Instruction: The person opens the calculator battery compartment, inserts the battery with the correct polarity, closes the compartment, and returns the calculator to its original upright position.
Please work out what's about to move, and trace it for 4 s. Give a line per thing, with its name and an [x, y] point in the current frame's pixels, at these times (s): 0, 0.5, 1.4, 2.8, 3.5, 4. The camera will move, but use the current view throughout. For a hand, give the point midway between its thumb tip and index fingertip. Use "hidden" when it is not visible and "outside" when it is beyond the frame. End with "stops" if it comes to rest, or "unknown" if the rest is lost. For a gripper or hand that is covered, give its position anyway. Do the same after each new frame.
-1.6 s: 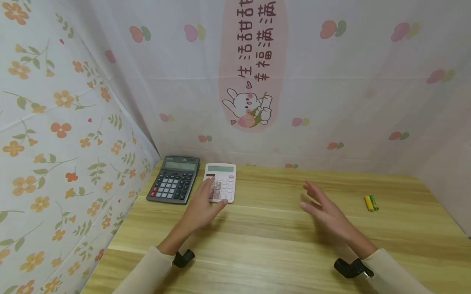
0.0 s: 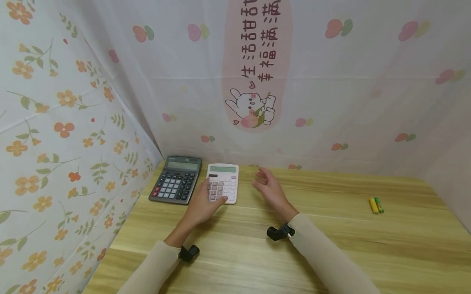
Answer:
pale pink calculator: [222, 184] [222, 184] [223, 184] [241, 194] [255, 206] [264, 214]
left hand: [218, 188] [219, 186] [221, 186] [232, 197] [244, 210] [252, 216]
right hand: [259, 176] [245, 178] [242, 180] [263, 187] [276, 197] [285, 204]

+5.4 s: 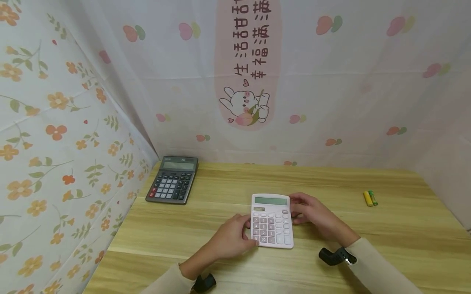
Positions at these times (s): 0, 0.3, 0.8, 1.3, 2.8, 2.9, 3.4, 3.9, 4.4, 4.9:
pale pink calculator: [272, 220] [272, 220] [271, 220] [271, 220] [269, 210] [270, 210] [272, 210] [272, 212] [275, 213] [279, 220]
left hand: [258, 232] [258, 233] [257, 234] [256, 235] [257, 221] [258, 222] [260, 223] [262, 224] [265, 228] [264, 232]
right hand: [291, 203] [289, 198] [285, 199] [285, 200] [290, 192] [291, 192] [295, 192] [299, 192] [300, 194] [297, 201]

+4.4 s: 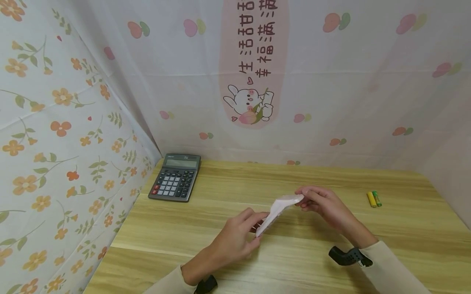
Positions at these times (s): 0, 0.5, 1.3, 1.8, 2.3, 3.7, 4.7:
pale pink calculator: [277, 212] [282, 219] [281, 227] [279, 227] stops
left hand: [268, 227] [267, 231] [268, 238] [265, 237] [263, 236] [263, 238] [276, 234]
right hand: [303, 194] [300, 201] [297, 214] [296, 223] [294, 228] [293, 231] [288, 229]

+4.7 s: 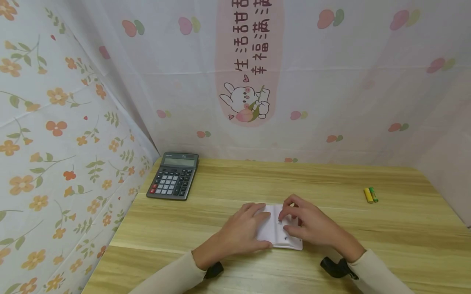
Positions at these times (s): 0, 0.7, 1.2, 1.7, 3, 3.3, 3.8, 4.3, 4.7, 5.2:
small pale pink battery cover: hidden hidden hidden hidden [286, 222] [286, 223] [287, 221] [292, 220] [299, 221] [307, 224]
right hand: [286, 226] [280, 226] [280, 225] [280, 225] [285, 227] [286, 226] [287, 225] [292, 225] [298, 226] [307, 227]

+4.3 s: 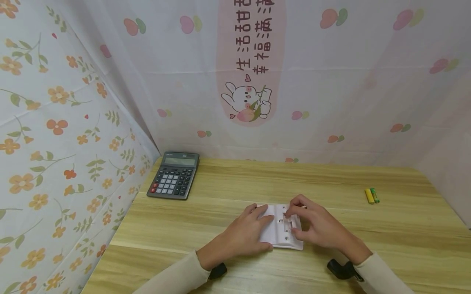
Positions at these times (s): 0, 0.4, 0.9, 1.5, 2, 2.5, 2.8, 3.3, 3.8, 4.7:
small pale pink battery cover: [293, 221] [300, 222] [308, 225] [315, 227] [321, 229] [326, 228] stops
right hand: [293, 226] [299, 227] [308, 229] [314, 231] [320, 233] [324, 232] [326, 233] [326, 232] stops

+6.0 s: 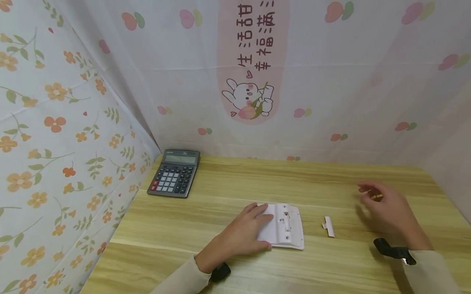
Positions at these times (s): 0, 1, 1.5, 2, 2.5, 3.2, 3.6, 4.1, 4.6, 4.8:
green battery: [378, 195] [378, 195] [378, 195] [379, 196] [382, 198] [384, 199] [386, 200] [385, 201] [382, 200] [379, 199]
right hand: [363, 191] [382, 195] [380, 197] [383, 197] [386, 200] [388, 200] [390, 200] [388, 201] [385, 201] [382, 200]

